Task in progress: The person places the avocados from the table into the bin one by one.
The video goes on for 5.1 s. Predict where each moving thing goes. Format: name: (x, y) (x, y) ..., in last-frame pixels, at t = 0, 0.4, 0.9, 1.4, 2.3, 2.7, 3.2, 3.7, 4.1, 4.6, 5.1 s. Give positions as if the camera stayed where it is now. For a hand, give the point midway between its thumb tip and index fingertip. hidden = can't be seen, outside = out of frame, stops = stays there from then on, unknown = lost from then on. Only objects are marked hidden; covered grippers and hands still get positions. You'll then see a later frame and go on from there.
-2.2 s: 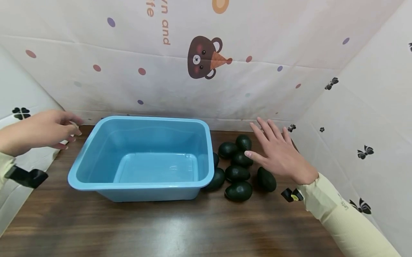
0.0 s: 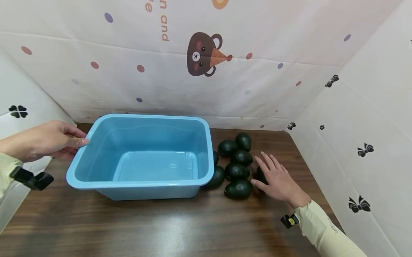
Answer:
right hand: (256, 170) (257, 173) (259, 178) (260, 178) (260, 179) (260, 178) (262, 178) (262, 178) stops

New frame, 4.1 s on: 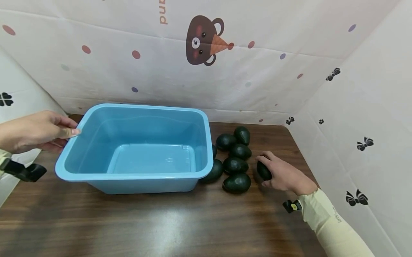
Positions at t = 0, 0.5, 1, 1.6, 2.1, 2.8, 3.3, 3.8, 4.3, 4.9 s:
dark green avocado: (265, 171) (266, 169) (266, 168) (266, 165) (267, 162) (269, 159) (267, 157) (264, 154) (263, 153) (258, 151)
right hand: (261, 172) (262, 171) (261, 169) (261, 167) (262, 164) (264, 160) (263, 157) (260, 154) (258, 155) (254, 154)

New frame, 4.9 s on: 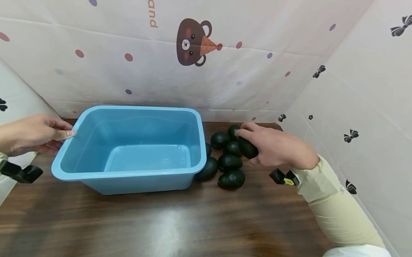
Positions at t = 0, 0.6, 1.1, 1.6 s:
dark green avocado: (248, 146) (238, 143) (228, 140) (220, 138)
right hand: (245, 149) (233, 146) (222, 143) (213, 141)

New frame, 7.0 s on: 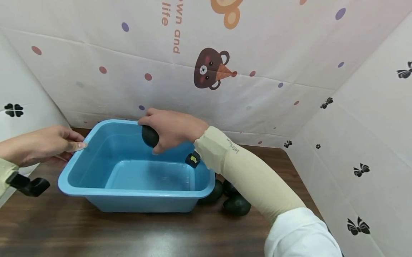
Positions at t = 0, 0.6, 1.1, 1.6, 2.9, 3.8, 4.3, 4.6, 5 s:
dark green avocado: (151, 135) (143, 133) (135, 133) (127, 132) (129, 177) stops
right hand: (143, 139) (135, 138) (126, 138) (119, 136) (106, 134) (121, 137) (139, 134) (154, 131) (167, 128)

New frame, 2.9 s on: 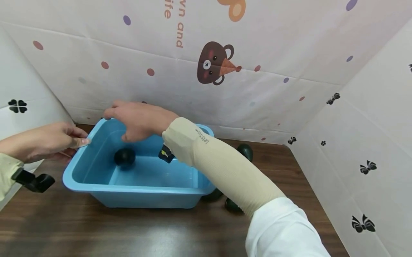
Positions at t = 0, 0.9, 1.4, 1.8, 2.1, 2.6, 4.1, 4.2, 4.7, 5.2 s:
right hand: (109, 130) (124, 133) (142, 131) (157, 127) (170, 125) (195, 121) (246, 130) (247, 132) (245, 142) (243, 149)

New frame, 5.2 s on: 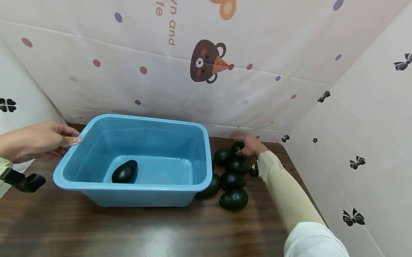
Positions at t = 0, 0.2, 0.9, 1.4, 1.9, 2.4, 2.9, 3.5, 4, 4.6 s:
dark green avocado: (239, 150) (239, 149) (238, 149) (239, 148) (241, 147) (241, 146) (243, 145) (244, 143) (246, 140) (248, 137)
right hand: (237, 147) (236, 148) (235, 150) (236, 149) (238, 148) (238, 147) (240, 147) (241, 144) (243, 142) (245, 139)

